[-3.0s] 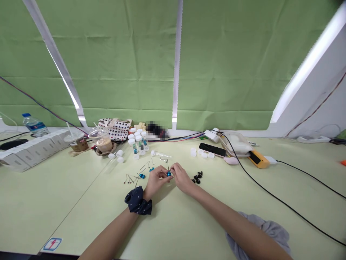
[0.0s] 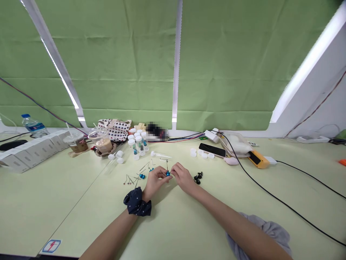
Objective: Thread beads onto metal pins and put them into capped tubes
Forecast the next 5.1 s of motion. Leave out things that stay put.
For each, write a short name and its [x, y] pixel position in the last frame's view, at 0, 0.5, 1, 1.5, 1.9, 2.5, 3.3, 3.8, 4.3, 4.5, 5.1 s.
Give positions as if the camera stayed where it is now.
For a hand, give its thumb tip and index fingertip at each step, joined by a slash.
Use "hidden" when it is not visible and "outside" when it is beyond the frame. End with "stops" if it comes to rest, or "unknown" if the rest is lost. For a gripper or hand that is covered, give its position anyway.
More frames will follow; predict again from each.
blue bead on metal pin: [168, 173] [166, 172] [167, 173] [163, 169] [165, 168] [165, 167] [168, 171] stops
small L-shaped hex key: hidden [170, 172] [171, 174] [181, 172] [183, 174] [183, 174] hidden hidden hidden hidden hidden
small black end piece: hidden hidden hidden hidden hidden [198, 174] [174, 171] stops
left hand: [172, 178]/[168, 175] [169, 175]/[167, 173] [170, 176]/[167, 175] [166, 172]/[164, 169] [166, 170]/[167, 167] [164, 169]/[165, 165] [167, 173]/[166, 170] stops
right hand: [173, 171]/[172, 175] [174, 172]/[173, 175] [174, 173]/[174, 177] [184, 172]/[184, 177] [191, 169]/[190, 169] [203, 175]/[201, 174] [175, 172]/[174, 170] [173, 170]/[173, 168] [173, 167]/[173, 167] [173, 168]/[173, 169] [174, 165]/[174, 169]

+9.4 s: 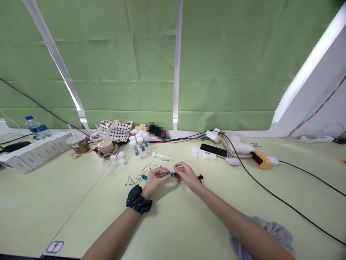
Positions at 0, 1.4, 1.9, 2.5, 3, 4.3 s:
blue bead on metal pin: [170, 174] [170, 173] [171, 174] [167, 170] [167, 170] [177, 172]
left hand: [170, 177]/[169, 173] [170, 176]/[168, 173] [170, 177]/[169, 173] [168, 174]/[166, 171] [167, 173]/[166, 170] [175, 174]/[179, 168]
right hand: [174, 168]/[175, 169] [173, 168]/[174, 171] [174, 168]/[174, 170] [174, 169]/[172, 177] [172, 172]/[171, 177] [180, 164]/[178, 167]

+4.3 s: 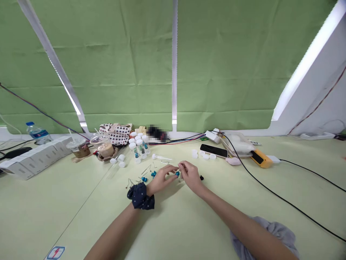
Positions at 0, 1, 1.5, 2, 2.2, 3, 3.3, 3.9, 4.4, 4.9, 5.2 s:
blue bead on metal pin: [177, 173] [176, 164] [173, 171] [169, 175] [167, 177] hidden hidden hidden hidden hidden hidden
small L-shaped hex key: hidden [185, 176] [185, 176] [185, 176] [184, 176] [178, 172] hidden hidden hidden hidden hidden
small black end piece: hidden [173, 165] [170, 173] hidden hidden hidden hidden hidden hidden hidden hidden
clear plastic tube: [162, 158] hidden hidden [166, 182] [166, 184] [171, 190] [171, 188] [170, 178] [173, 178] [176, 178] [176, 179]
white tube cap: [206, 157] [206, 157] [206, 157] [206, 157] [206, 157] [206, 157] [205, 158] [204, 159] [179, 170] [181, 173] [180, 174]
left hand: [176, 175]/[180, 170] [176, 168]/[175, 162] [176, 173]/[174, 167] [169, 169]/[169, 165] [168, 169]/[169, 165] [179, 177]/[178, 175] [177, 176]/[177, 172] [175, 175]/[176, 170] [178, 178]/[177, 172] [180, 180]/[179, 179] [181, 181]/[178, 180]
right hand: [180, 165]/[179, 168] [191, 156]/[184, 158] [184, 161]/[177, 167] [183, 168]/[182, 169] [187, 176]/[187, 176] [178, 166]/[177, 164] [199, 157]/[197, 152] [202, 160]/[201, 157] [181, 172]/[174, 168] [183, 176]/[176, 173] [183, 176]/[175, 173]

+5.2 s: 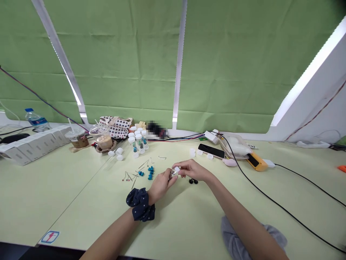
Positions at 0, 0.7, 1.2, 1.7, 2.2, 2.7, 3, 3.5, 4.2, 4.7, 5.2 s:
blue bead on metal pin: hidden [137, 149] [129, 154] stops
clear plastic tube: [172, 175] [136, 147] [129, 152] stops
white tube cap: [177, 170] [133, 140] [127, 144] stops
thin metal pin: hidden hidden hidden [143, 165] [143, 165] [143, 164] [162, 169] [169, 171] [170, 173] stops
blue bead: [141, 173] [141, 173] [141, 173] [141, 173] [141, 173] [141, 173] [141, 174] [141, 174] [157, 177] [167, 176] [169, 178]
left hand: [177, 177]/[174, 177] [140, 147]/[138, 144] [134, 151]/[127, 147] [133, 166]/[131, 166] [140, 167]/[139, 168] [143, 164]/[142, 167] [156, 170]/[156, 171] [146, 172]/[147, 168] [159, 180]/[157, 175] [171, 180]/[167, 178] [172, 182]/[168, 179]
right hand: [179, 173]/[172, 169] [185, 155]/[181, 152] [180, 166]/[179, 166] [180, 172]/[179, 171] [180, 173]/[179, 171] [180, 173]/[178, 171] [173, 174]/[168, 165] [174, 171]/[172, 175] [173, 170]/[172, 171] [174, 165]/[174, 169] [174, 167]/[174, 170]

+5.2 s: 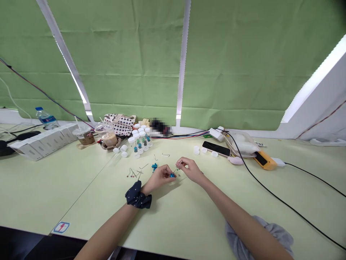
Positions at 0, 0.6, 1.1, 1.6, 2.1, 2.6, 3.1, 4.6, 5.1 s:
thin metal pin: [176, 170] [176, 170] [176, 172] [149, 151] [145, 151] [147, 151] [152, 151] [155, 153] [155, 153]
blue bead: [172, 175] [173, 174] [175, 176] [151, 156] [146, 154] [148, 156] [154, 159] stops
small L-shaped hex key: [166, 155] [166, 155] [166, 155] [166, 155] [164, 156] [176, 154] [182, 184] hidden hidden
left hand: [176, 179]/[171, 176] [176, 178]/[172, 175] [178, 178]/[176, 177] [155, 158]/[152, 157] [150, 155]/[147, 154] [153, 157]/[150, 156] [158, 160]/[155, 158] stops
right hand: [177, 164]/[177, 167] [178, 163]/[178, 167] [176, 169]/[175, 171] [169, 155]/[169, 153] [165, 156]/[166, 155] [177, 154]/[176, 153] [186, 184]/[188, 185] [181, 178]/[178, 175] [182, 178]/[178, 178]

